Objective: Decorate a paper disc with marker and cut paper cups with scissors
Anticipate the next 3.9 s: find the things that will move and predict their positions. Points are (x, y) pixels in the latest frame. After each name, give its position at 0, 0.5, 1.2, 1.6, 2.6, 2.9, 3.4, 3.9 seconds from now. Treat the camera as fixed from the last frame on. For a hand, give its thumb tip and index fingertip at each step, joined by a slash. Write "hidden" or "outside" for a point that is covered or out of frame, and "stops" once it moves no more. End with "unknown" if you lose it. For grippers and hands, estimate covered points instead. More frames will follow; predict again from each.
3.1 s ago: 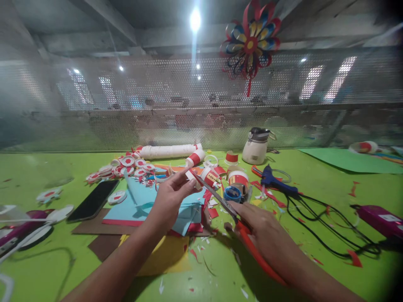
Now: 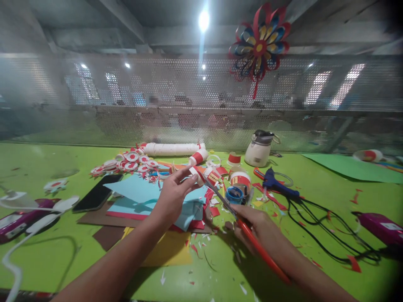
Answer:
right hand: (236, 224)/(226, 223) (235, 223)/(222, 215) (236, 222)/(222, 217) (235, 223)/(221, 213) (233, 222)/(223, 220) (233, 223)/(225, 224) (234, 222)/(222, 216) (235, 222)/(222, 218)

